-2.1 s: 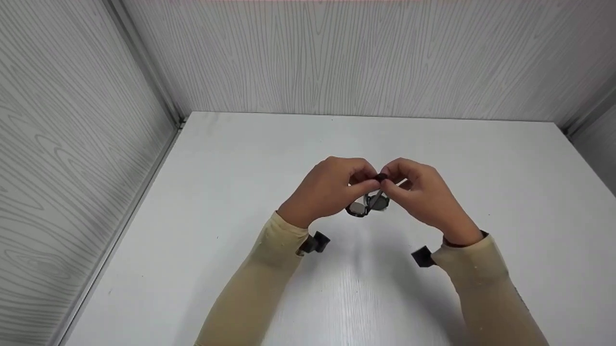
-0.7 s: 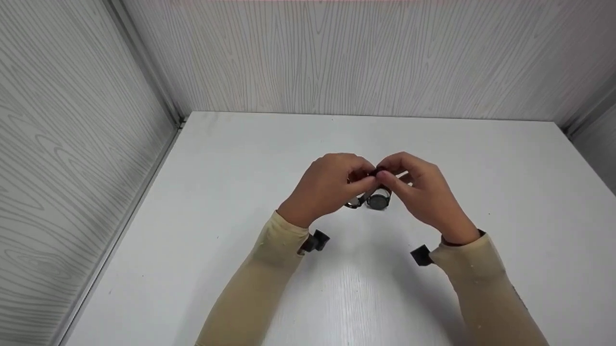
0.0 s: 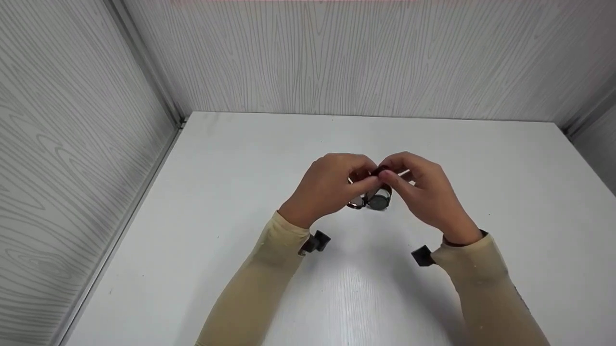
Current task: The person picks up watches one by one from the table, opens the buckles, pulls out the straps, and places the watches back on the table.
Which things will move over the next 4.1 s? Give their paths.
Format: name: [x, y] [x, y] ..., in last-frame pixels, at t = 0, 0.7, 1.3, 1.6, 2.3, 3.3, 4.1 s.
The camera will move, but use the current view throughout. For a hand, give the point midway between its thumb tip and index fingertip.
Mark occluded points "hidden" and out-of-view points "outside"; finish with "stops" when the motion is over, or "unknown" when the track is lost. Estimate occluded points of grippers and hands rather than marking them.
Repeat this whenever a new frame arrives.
small watch with thin gray-brown strap: [360, 196] [362, 195] [361, 197] [362, 197] [374, 175] [374, 179] [370, 181]
left hand: [375, 175] [376, 158] [378, 167] [377, 172] [373, 171] [371, 174] [365, 180]

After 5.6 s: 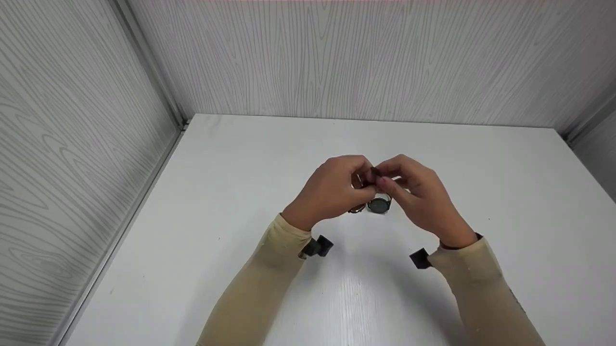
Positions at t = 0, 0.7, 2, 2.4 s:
small watch with thin gray-brown strap: [363, 192] [363, 192] [368, 196] [365, 213]

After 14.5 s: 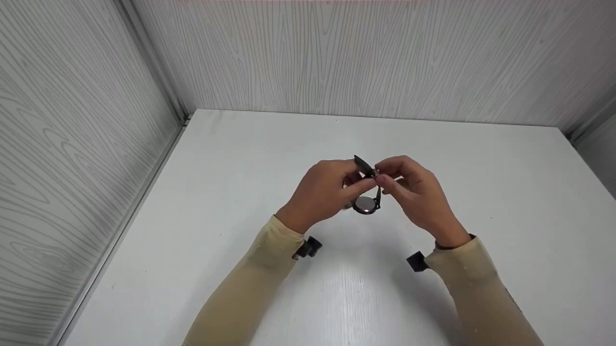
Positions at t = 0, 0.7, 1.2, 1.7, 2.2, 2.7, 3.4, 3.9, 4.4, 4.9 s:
right hand: [372, 170] [371, 181] [377, 182] [379, 181] [378, 182] [380, 180] [376, 180] stops

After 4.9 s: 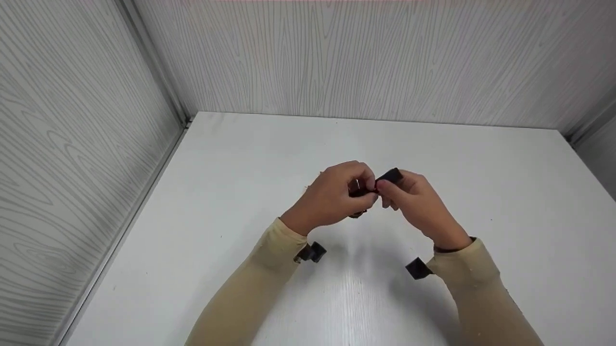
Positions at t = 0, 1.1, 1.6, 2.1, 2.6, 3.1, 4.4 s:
left hand: [366, 189] [378, 183] [370, 173] [372, 174] [369, 167] [373, 172] [374, 173]

